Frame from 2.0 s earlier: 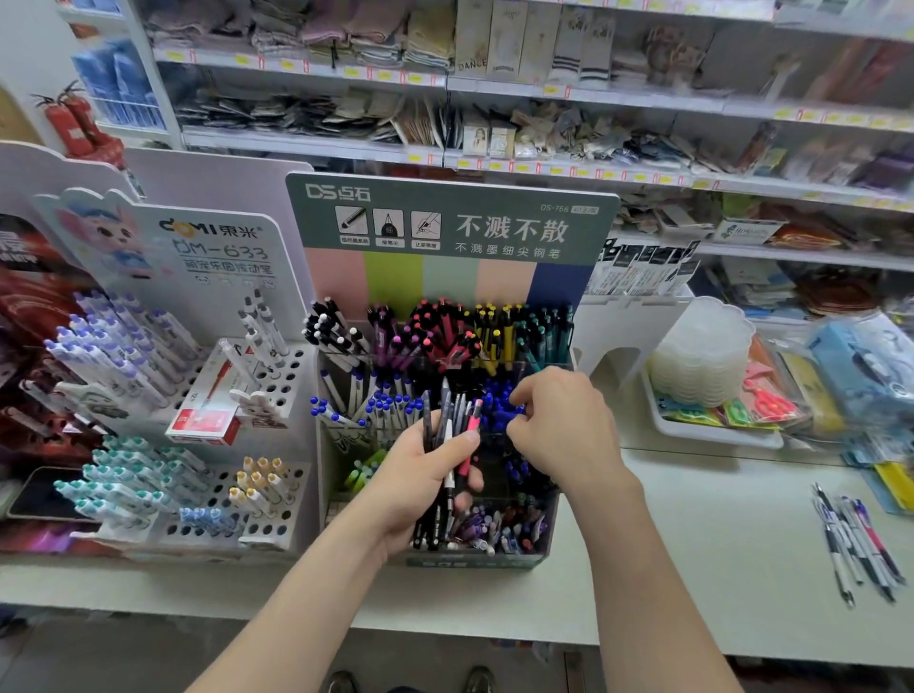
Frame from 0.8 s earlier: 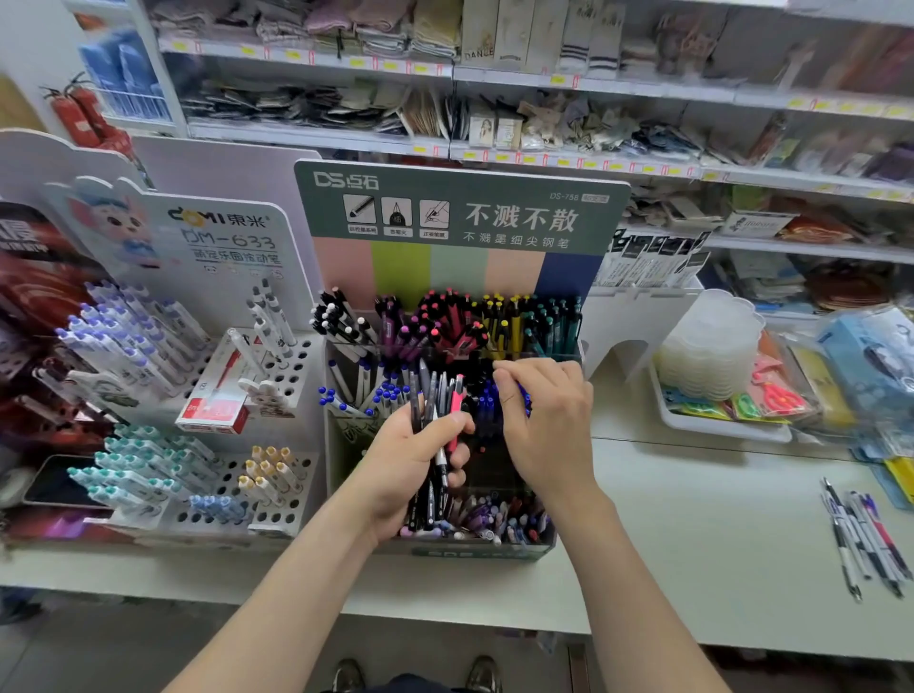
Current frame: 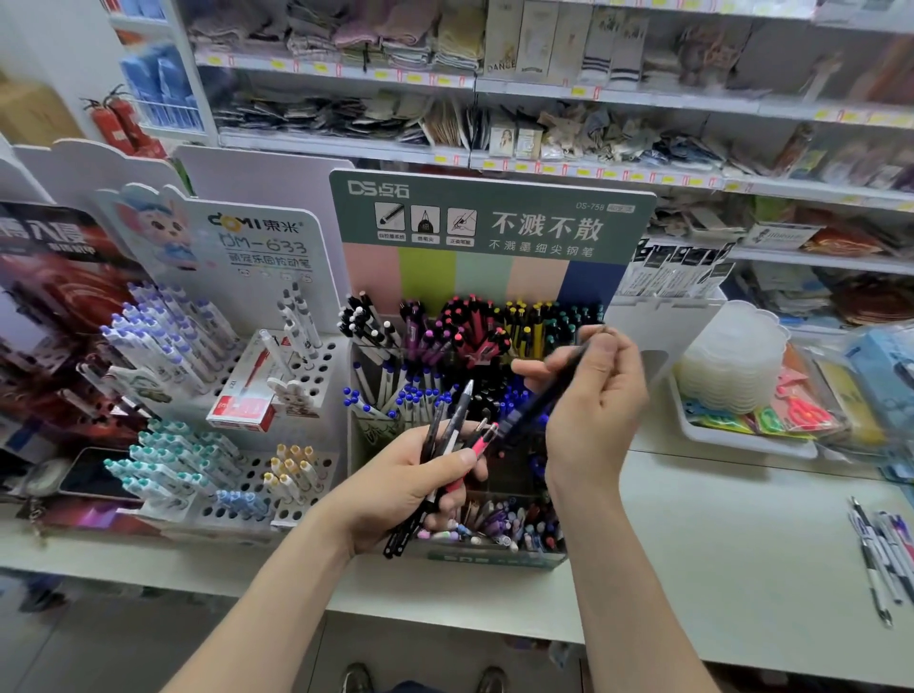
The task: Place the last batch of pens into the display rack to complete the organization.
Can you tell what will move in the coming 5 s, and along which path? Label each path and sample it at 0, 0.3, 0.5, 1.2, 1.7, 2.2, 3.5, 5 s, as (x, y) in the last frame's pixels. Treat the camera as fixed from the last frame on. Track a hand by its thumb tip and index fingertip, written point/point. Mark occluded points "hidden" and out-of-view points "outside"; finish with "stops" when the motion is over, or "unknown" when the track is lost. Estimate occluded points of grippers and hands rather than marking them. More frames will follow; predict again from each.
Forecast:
bunch of assorted pens: (436, 469) (438, 422) (437, 407) (421, 446) (438, 427) (425, 429) (404, 409) (396, 405)
bunch of black pens: (543, 396) (497, 393) (484, 403) (522, 401) (505, 419) (546, 398) hidden (464, 372)
pink pen: (468, 457) (459, 451) (453, 448) (433, 436) (455, 440) (430, 440) (411, 414) (403, 411)
left hand: (478, 452)/(477, 471) (461, 433)/(465, 411) (450, 433)/(444, 405) (435, 419)/(457, 410) (452, 435)/(465, 389) (468, 445)/(454, 457) (424, 423)/(432, 410) (411, 425)/(420, 403)
right hand: (605, 340)/(574, 339) (448, 383)/(462, 394) (426, 406)/(450, 408) (545, 353)/(513, 368) (458, 413)/(464, 443) (592, 345)/(559, 362) (509, 390)/(504, 390) (448, 372)/(448, 368)

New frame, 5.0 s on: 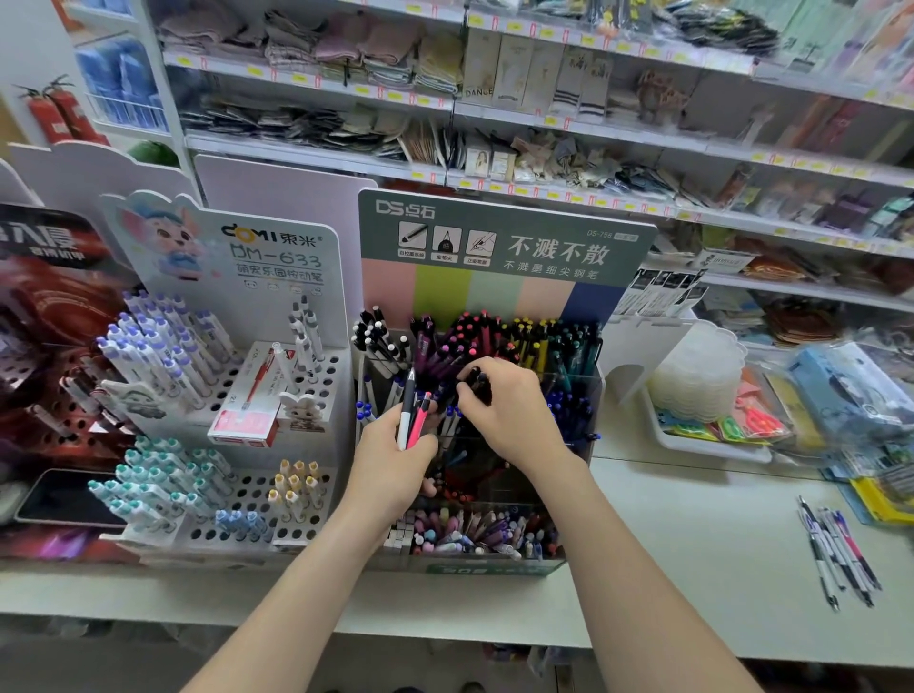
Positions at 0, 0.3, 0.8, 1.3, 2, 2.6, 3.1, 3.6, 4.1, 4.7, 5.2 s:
bunch of assorted pens: (411, 419) (413, 408) (441, 399) (440, 406) (425, 414) (412, 425) (410, 423) (419, 421) (435, 422) (419, 422) (428, 417)
bunch of black pens: (477, 386) (512, 372) (532, 369) (483, 393) hidden hidden hidden hidden hidden hidden hidden
pink pen: (418, 424) (420, 414) (448, 406) (446, 412) (429, 422) (418, 432) (416, 432) (425, 429) (444, 424) (525, 330) hidden
purple pen: hidden hidden hidden hidden hidden hidden hidden hidden hidden (430, 443) (444, 424)
left hand: (427, 438)/(435, 416) (435, 423)/(448, 408) (467, 416)/(471, 386) (462, 423)/(466, 393) (421, 430)/(432, 412) (409, 435)/(418, 413) (407, 441)/(415, 418) (416, 441)/(426, 418) (439, 435)/(441, 417) (421, 415)/(434, 403) (424, 402)/(434, 397)
right hand: (462, 386)/(461, 382) (519, 358)/(514, 361) (539, 350)/(536, 352) (473, 402)/(476, 363) (491, 438)/(480, 384) (479, 411)/(477, 388) (510, 375)/(510, 364) (517, 364)/(512, 352) (474, 405)/(472, 395) (538, 325)/(536, 320) (483, 381)/(486, 386)

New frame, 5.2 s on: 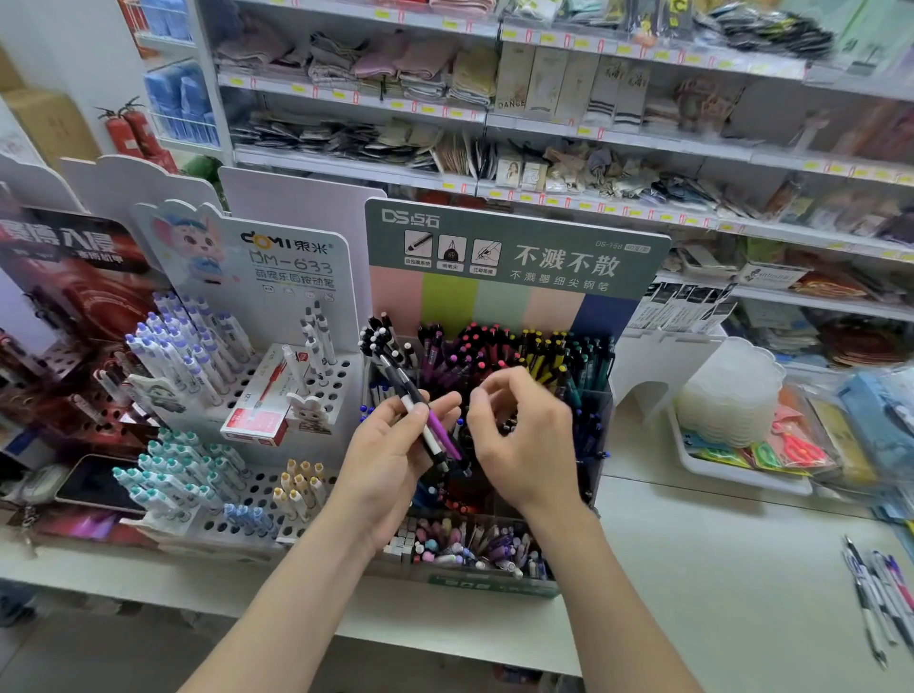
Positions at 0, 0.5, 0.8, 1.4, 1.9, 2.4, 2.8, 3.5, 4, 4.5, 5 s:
bunch of assorted pens: (426, 424) (405, 384) (412, 356) (382, 361) (436, 343) (405, 335) hidden hidden hidden hidden hidden
purple pen: (441, 433) (495, 342) (473, 339) hidden hidden hidden hidden hidden hidden hidden hidden
bunch of white, black and blue pens: (880, 594) (880, 594) (880, 594) (880, 594) (880, 594) (880, 594) (880, 594) (880, 594) (880, 594) (854, 564) (807, 569)
left hand: (423, 409)/(434, 405) (408, 385)/(427, 382) (415, 361)/(436, 353) (398, 363)/(402, 356) (380, 368)/(378, 318) (386, 361)/(392, 323) (390, 363)/(393, 336) (734, 567)/(735, 561) (858, 626)/(851, 617) (831, 619)/(827, 620) (797, 586)/(810, 594)
right hand: (480, 391)/(483, 396) (496, 325)/(498, 333) (468, 323)/(473, 333) (439, 361)/(429, 351) (466, 323)/(462, 322) (416, 340)/(416, 329) (443, 383)/(433, 353) (744, 577)/(721, 558) (889, 626)/(913, 621) (858, 589)/(883, 572) (824, 621)/(825, 616)

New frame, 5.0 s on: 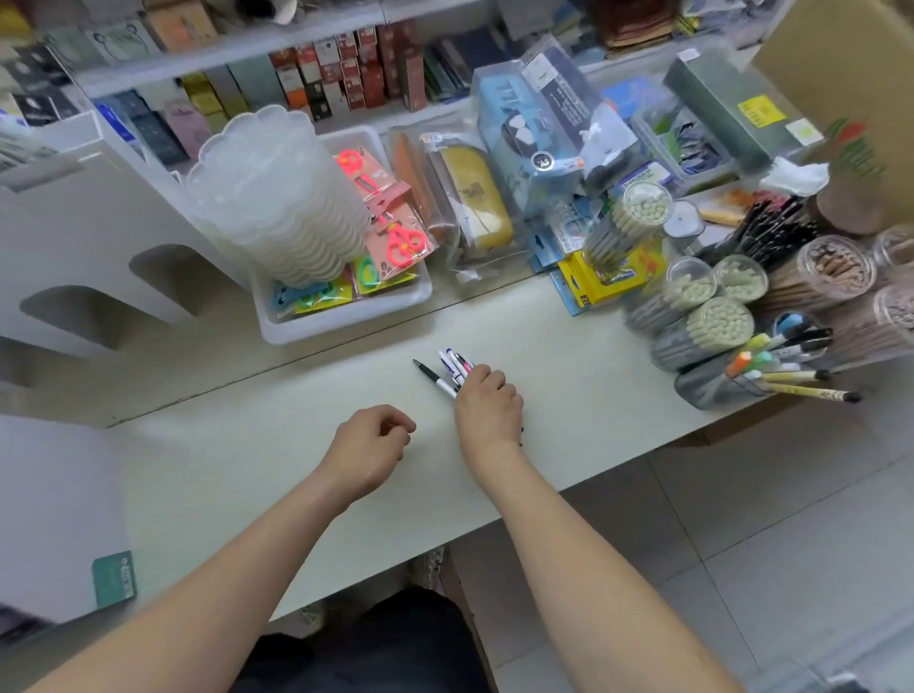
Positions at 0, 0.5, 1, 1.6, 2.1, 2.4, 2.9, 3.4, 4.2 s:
bunch of white, black and blue pens: (457, 377) (348, 405) (314, 412) (389, 371) (368, 392) (381, 395) (365, 402) (189, 438) outside
left hand: (395, 433)/(413, 433) (317, 360)/(348, 355) (261, 364)/(286, 347) (309, 402)/(314, 385) (340, 423)/(344, 350) (342, 442)/(318, 373) (361, 446)/(327, 395) (218, 429)/(261, 425) outside
right hand: (473, 426)/(476, 419) (347, 443)/(346, 420) (320, 447)/(313, 428) (365, 373)/(370, 369) (358, 399)/(361, 374) (362, 391)/(368, 384) (351, 422)/(357, 413) (195, 479)/(209, 373) outside

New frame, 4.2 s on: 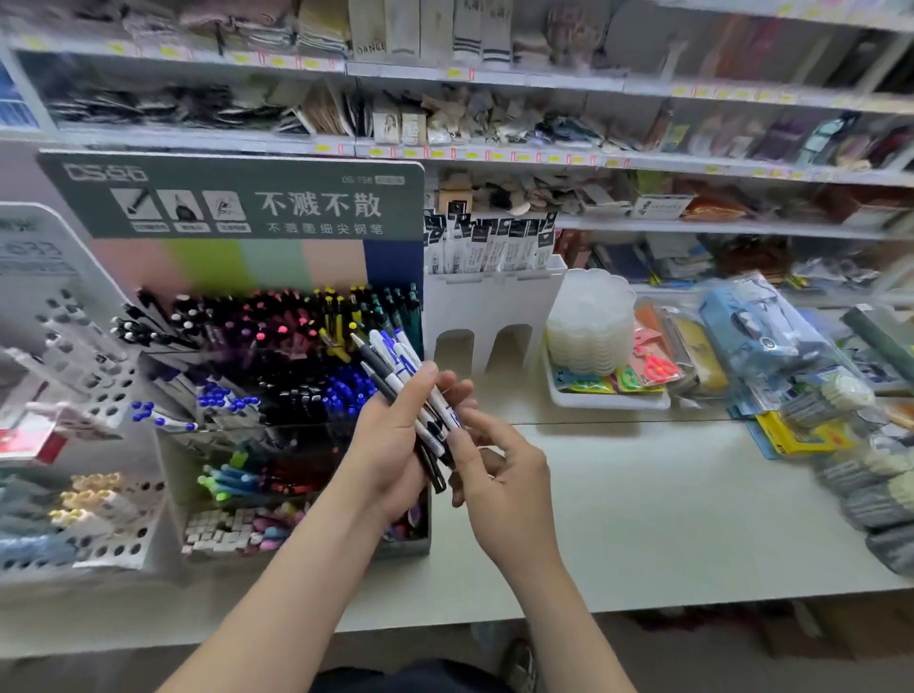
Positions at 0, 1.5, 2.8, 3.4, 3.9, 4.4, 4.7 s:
bunch of white, black and blue pens: (411, 397) (291, 455) (178, 407) (144, 399) (108, 400) (112, 401) (120, 405)
white pens with blue clips: hidden (392, 393) (207, 419) (200, 400) (201, 392) (202, 404) (202, 404)
left hand: (434, 368)/(451, 385) (326, 433)/(330, 447) (190, 414)/(203, 419) (154, 403)/(166, 420) (122, 401)/(131, 406) (126, 398)/(141, 407) (131, 403)/(151, 412)
right hand: (458, 429)/(451, 411) (471, 374)/(456, 382) (210, 444)/(189, 420) (278, 405)/(252, 406) (221, 379)/(216, 366) (223, 387)/(227, 379) (224, 392)/(226, 372)

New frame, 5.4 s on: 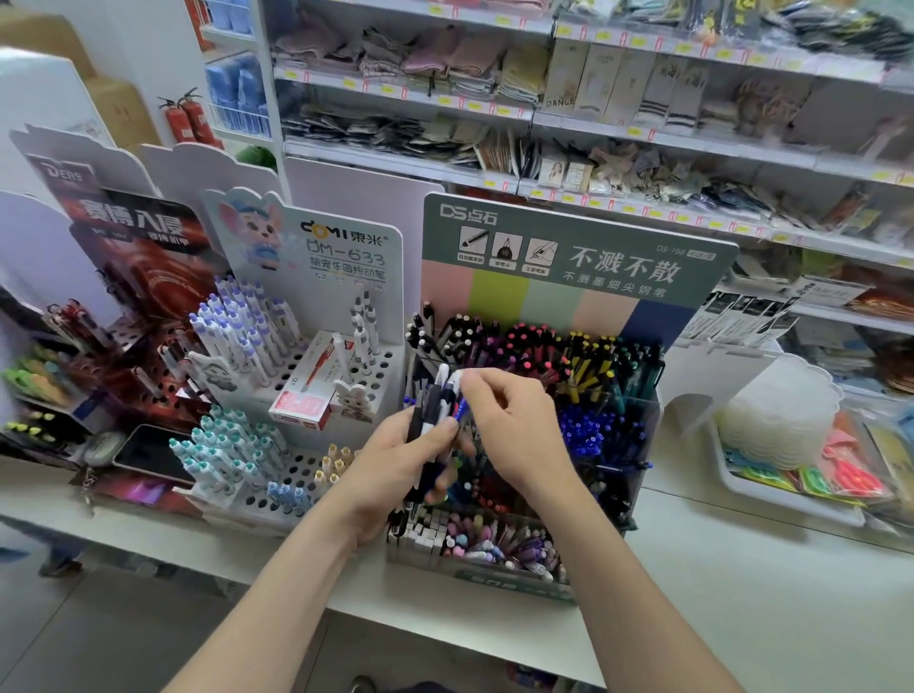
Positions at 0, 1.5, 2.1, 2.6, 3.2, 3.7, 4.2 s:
bunch of white, black and blue pens: (434, 421) (373, 429) (377, 426) (454, 466) (484, 405) (481, 396) (433, 376)
white pens with black grips: hidden hidden hidden (492, 404) (491, 430) (502, 424) (517, 365)
left hand: (458, 417)/(465, 445) (386, 411)/(396, 415) (394, 407)/(414, 414) (477, 436)/(501, 444) (489, 400)/(513, 408) (512, 408)/(511, 400) (442, 402)/(454, 388)
right hand: (477, 374)/(458, 393) (457, 387)/(436, 374) (406, 371)/(408, 364) (516, 370)/(517, 369) (498, 444)/(497, 422) (511, 448)/(509, 402) (536, 398)/(526, 399)

